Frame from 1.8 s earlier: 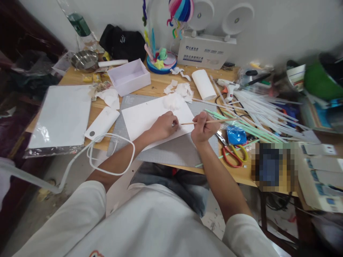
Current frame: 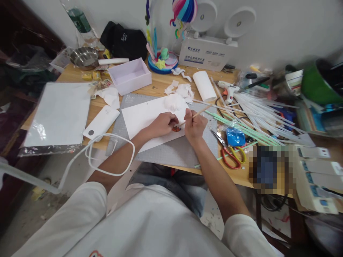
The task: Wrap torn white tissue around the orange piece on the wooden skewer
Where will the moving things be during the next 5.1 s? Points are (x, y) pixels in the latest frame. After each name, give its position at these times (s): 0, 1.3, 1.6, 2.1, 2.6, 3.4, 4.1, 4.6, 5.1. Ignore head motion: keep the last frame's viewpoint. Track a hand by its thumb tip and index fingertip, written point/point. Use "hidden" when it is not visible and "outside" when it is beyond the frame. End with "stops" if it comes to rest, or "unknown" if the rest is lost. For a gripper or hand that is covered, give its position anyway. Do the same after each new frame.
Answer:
wooden skewer: (195, 115) (201, 118) (200, 119) (200, 118) (201, 110) (197, 121) (198, 117) (199, 117) (203, 122)
small torn white tissue piece: hidden (167, 78) (164, 79) (164, 103) (180, 103) (176, 110) (174, 127) hidden hidden
left hand: (172, 123)/(178, 125) (164, 80)/(165, 83) (164, 80)/(164, 82) (167, 88)/(173, 97) (186, 103)/(192, 91) (181, 109)/(177, 108) (174, 132)/(180, 131) (176, 127)/(179, 126) (177, 125)/(178, 124)
right hand: (188, 110)/(186, 122) (203, 108)/(193, 119) (203, 108)/(192, 119) (203, 108)/(193, 119) (190, 105)/(187, 110) (209, 103)/(191, 112) (193, 111)/(188, 121) (194, 111)/(188, 121) (203, 114)/(193, 123)

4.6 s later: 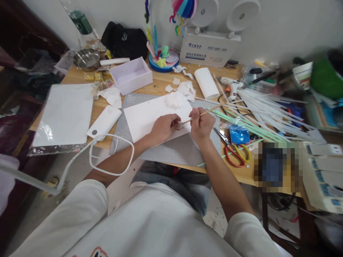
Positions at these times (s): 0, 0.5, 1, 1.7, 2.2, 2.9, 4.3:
wooden skewer: (200, 115) (205, 120) (198, 118) (193, 117) (206, 115) (205, 116) (200, 118)
left hand: (178, 125)/(181, 124) (179, 123)/(179, 122) (178, 122)/(180, 121) (175, 120)/(180, 120) (174, 120)/(179, 120) (166, 86)/(167, 87) (171, 130)/(175, 130)
right hand: (195, 109)/(190, 119) (205, 112)/(194, 121) (192, 112)/(189, 123) (186, 111)/(186, 123) (218, 104)/(201, 118) (209, 105)/(195, 118) (196, 111)/(189, 123)

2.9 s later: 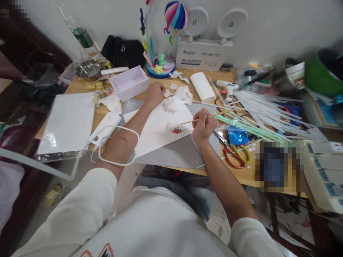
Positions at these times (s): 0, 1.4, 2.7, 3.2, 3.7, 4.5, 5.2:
wooden skewer: (202, 119) (197, 121) (194, 123) (186, 120) (201, 119) (198, 121) (194, 121)
small torn white tissue piece: (167, 93) (167, 93) (167, 93) (167, 93) (167, 93) (162, 90) (172, 128)
left hand: (164, 91)/(164, 93) (170, 133)/(174, 133) (174, 128)/(175, 130) (174, 124)/(176, 128) (169, 110)/(172, 111) (159, 92)/(161, 94) (170, 131)/(173, 131)
right hand: (205, 108)/(193, 121) (192, 114)/(186, 126) (187, 118)/(186, 128) (176, 117)/(180, 126) (213, 104)/(198, 121) (200, 110)/(190, 124) (193, 112)/(187, 123)

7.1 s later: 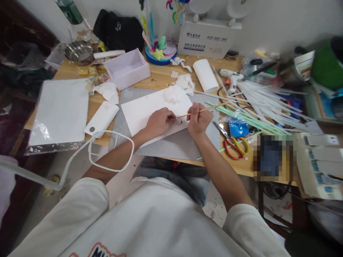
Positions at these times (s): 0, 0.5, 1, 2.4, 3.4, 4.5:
small torn white tissue piece: (174, 74) (174, 74) (174, 74) (174, 74) (169, 71) (174, 121)
left hand: (173, 120)/(175, 122) (174, 119)/(174, 121) (174, 119)/(174, 120) (168, 74)/(170, 76) (165, 74)/(165, 71) (172, 125)/(177, 126)
right hand: (196, 104)/(188, 116) (192, 111)/(187, 122) (190, 109)/(187, 121) (212, 94)/(198, 111) (194, 108)/(185, 121) (194, 108)/(187, 119)

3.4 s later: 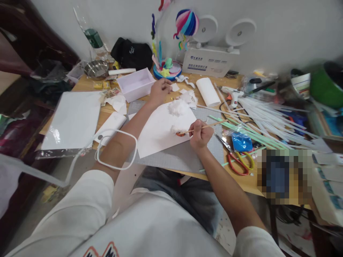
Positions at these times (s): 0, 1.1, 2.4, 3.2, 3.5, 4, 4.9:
wooden skewer: (203, 127) (201, 127) (201, 131) (197, 121) (208, 122) (205, 123) (200, 129)
small torn white tissue piece: (175, 87) (178, 132) hidden hidden hidden hidden hidden
small torn white tissue piece: hidden hidden hidden hidden hidden (184, 91) (171, 133)
left hand: (170, 89)/(171, 87) (176, 136)/(180, 136) (179, 131)/(177, 133) (171, 135)/(176, 126) (171, 120)/(175, 113) (180, 92)/(181, 94) (172, 132)/(167, 129)
right hand: (197, 121)/(189, 133) (197, 121)/(190, 131) (194, 126)/(189, 135) (185, 118)/(186, 130) (220, 110)/(204, 125) (210, 113)/(196, 127) (198, 120)/(189, 134)

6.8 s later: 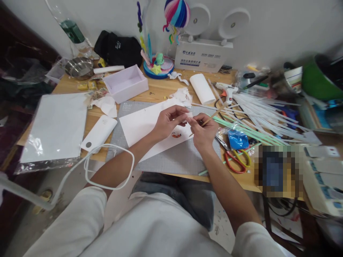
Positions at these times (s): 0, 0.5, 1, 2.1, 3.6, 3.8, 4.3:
wooden skewer: (204, 124) (205, 123) (205, 123) (207, 120) (209, 113) (196, 113) (188, 133)
small torn white tissue piece: (189, 115) (190, 116) (190, 115) (188, 116) (184, 112) (181, 111) (186, 114)
left hand: (191, 116)/(188, 114) (192, 121)/(189, 117) (191, 117)/(188, 117) (190, 118)/(187, 114) (186, 114)/(182, 110) (182, 110)/(178, 107) (188, 115)/(182, 114)
right hand: (186, 117)/(191, 123) (185, 119)/(191, 122) (190, 117)/(190, 118) (187, 116)/(190, 123) (203, 110)/(193, 113) (192, 115)/(192, 113) (187, 117)/(187, 117)

